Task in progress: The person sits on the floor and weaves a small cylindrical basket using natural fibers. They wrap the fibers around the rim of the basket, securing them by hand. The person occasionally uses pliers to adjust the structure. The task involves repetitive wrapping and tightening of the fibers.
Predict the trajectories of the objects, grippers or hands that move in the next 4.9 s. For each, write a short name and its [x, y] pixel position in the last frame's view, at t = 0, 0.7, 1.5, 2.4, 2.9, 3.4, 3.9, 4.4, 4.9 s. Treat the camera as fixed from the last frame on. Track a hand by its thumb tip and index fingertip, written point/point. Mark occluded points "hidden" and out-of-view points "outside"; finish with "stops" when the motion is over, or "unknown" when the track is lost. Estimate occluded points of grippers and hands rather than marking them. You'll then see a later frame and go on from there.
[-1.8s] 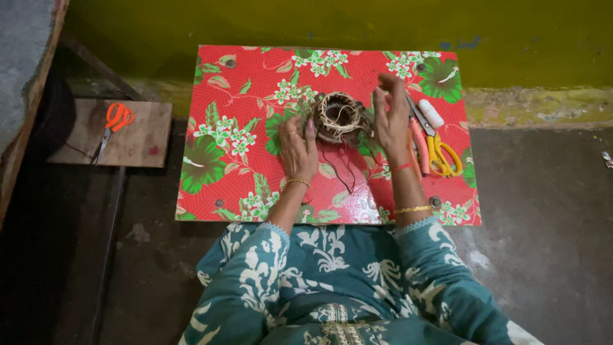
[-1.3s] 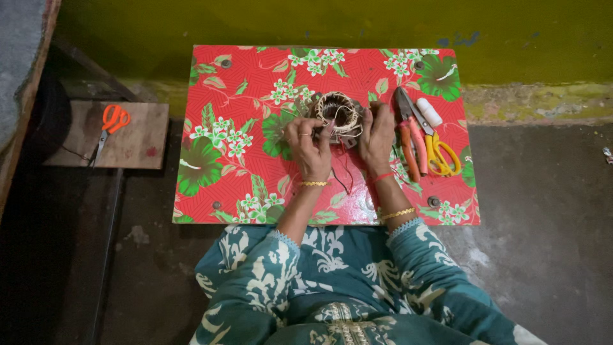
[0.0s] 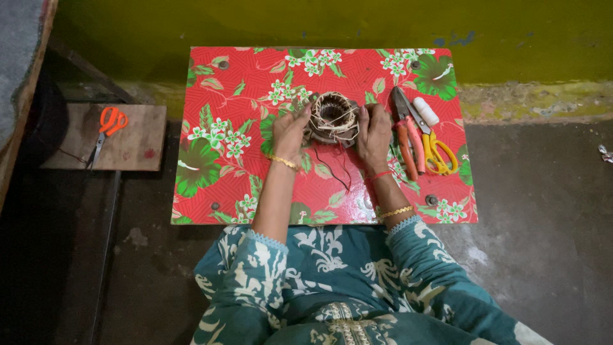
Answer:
long cream fiber strand: [324, 119] [319, 123] [306, 127] [292, 122] [317, 116] stops
left hand: [309, 110]/[308, 116] [302, 121]/[302, 126] [279, 113]/[284, 113] [279, 118]/[264, 117] [309, 120]/[299, 122] [308, 125]/[305, 123] stops
right hand: [363, 108]/[367, 112] [364, 109]/[366, 114] [363, 109]/[366, 115] [371, 105]/[370, 108] [330, 115]/[331, 103] [325, 117]/[328, 106] [328, 119]/[328, 111] [327, 116]/[328, 102] [325, 118]/[329, 111]

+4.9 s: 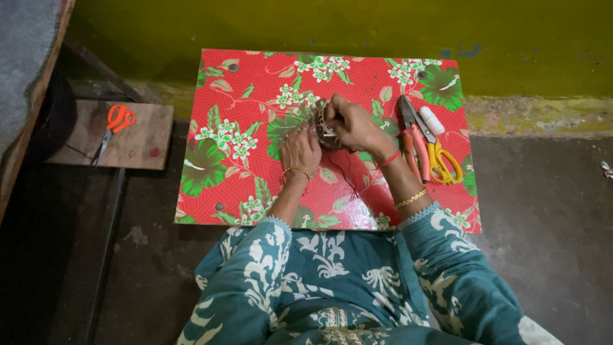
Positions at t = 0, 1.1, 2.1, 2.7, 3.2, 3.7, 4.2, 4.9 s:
long cream fiber strand: [319, 120] [321, 118] [325, 112] [340, 110] [384, 91] [340, 124] [329, 125] [329, 126]
left hand: [312, 127]/[311, 130] [314, 127]/[312, 132] [315, 129]/[311, 130] [314, 130]/[313, 127] [314, 130]/[312, 131] [315, 128]/[313, 129] [320, 134]/[312, 131] [326, 129]/[319, 129]
right hand: [331, 122]/[335, 116] [332, 119]/[335, 107] [332, 113]/[337, 97] [359, 95]/[359, 79] [465, 50]/[471, 44] [352, 104]/[354, 89] [340, 103]/[337, 97] [340, 102]/[337, 97]

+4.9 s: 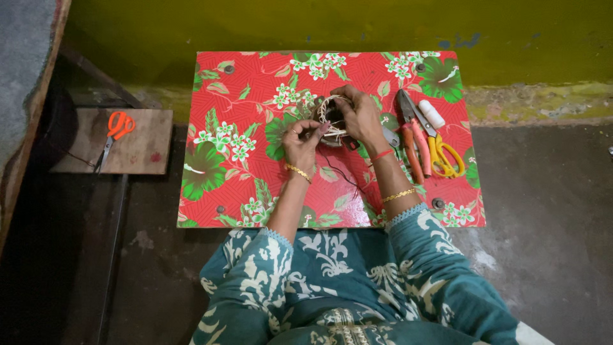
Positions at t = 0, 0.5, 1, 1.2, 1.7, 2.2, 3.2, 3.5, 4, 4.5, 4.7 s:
long cream fiber strand: [327, 125] [326, 124] [323, 122] [323, 123] [322, 122] [323, 123] [317, 125] [319, 129] [304, 127] [300, 132] [285, 124]
left hand: [325, 127]/[318, 128] [323, 126]/[318, 127] [315, 127]/[310, 125] [323, 130]/[314, 124] [315, 127]/[313, 129] [320, 126]/[315, 128] [309, 115]/[305, 120] [312, 118]/[309, 125] [280, 108]/[277, 109] [283, 129]/[266, 139] [248, 106]/[255, 119]
right hand: [338, 100]/[335, 95] [338, 99]/[335, 94] [337, 99]/[335, 94] [337, 99]/[335, 94] [337, 100]/[335, 95] [337, 100]/[335, 96] [345, 249]/[323, 231] [362, 230]/[343, 215] [421, 126]/[414, 109] [349, 125]/[342, 110] [348, 122]/[340, 108]

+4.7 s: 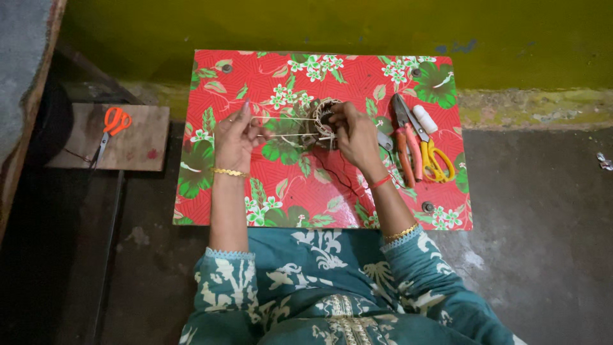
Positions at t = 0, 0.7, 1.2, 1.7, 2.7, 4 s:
long cream fiber strand: [283, 126] [262, 110] [246, 151] [246, 151] [321, 133] [324, 133]
left hand: [245, 107]/[253, 121] [224, 98]/[215, 102] [309, 93]/[312, 101] [291, 100]/[300, 118] [318, 139]/[321, 130] [322, 135]/[320, 131]
right hand: [345, 125]/[337, 111] [347, 121]/[341, 107] [353, 154]/[363, 138] [349, 140]/[356, 127] [345, 131]/[340, 123] [344, 129]/[340, 123]

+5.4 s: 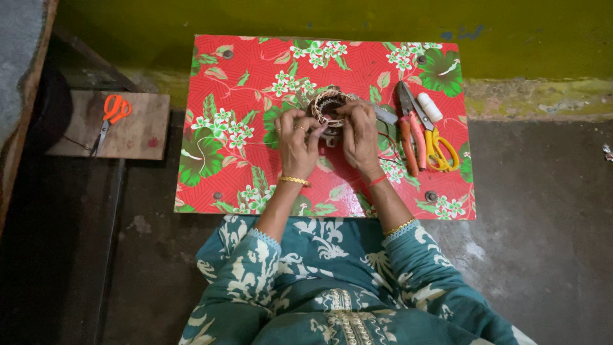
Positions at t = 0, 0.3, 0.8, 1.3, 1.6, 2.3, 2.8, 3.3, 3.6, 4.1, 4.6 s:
long cream fiber strand: [325, 122] [327, 123] [329, 120] [330, 116] [325, 115] [321, 111] [336, 103] [353, 76] [365, 72] [319, 118] [318, 120]
left hand: [323, 126]/[315, 126] [329, 123]/[324, 120] [327, 119]/[323, 121] [333, 115]/[324, 116] [319, 108]/[315, 114] [302, 117]/[296, 116] [305, 120]/[297, 120] [309, 120]/[301, 126] stops
right hand: [348, 119]/[343, 112] [348, 120]/[343, 114] [349, 119]/[344, 113] [333, 132]/[334, 120] [334, 114]/[337, 114] [332, 124]/[336, 119] [357, 78]/[354, 90] [393, 31]/[388, 31] [422, 3]/[422, 5] [337, 140]/[333, 113] [329, 126]/[331, 120]

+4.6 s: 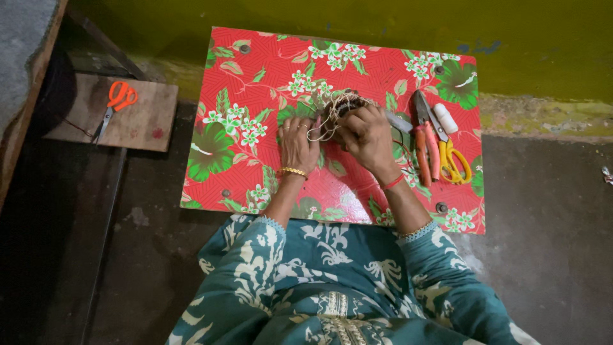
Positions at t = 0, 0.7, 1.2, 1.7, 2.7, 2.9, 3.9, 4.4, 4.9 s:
long cream fiber strand: [329, 123] [351, 103] [352, 109] [345, 119] [340, 119] [336, 120] [316, 131] [281, 115] [308, 124]
left hand: [319, 125]/[311, 125] [320, 123]/[311, 130] [324, 124]/[313, 127] [341, 134]/[333, 136] [335, 128]/[329, 134] [329, 129]/[328, 133] [292, 124]/[296, 132] [222, 90]/[222, 94] [318, 108]/[305, 103]
right hand: [339, 130]/[342, 124] [367, 83]/[373, 81] [403, 66]/[410, 70] [383, 105]/[379, 105] [381, 107]/[378, 109] stops

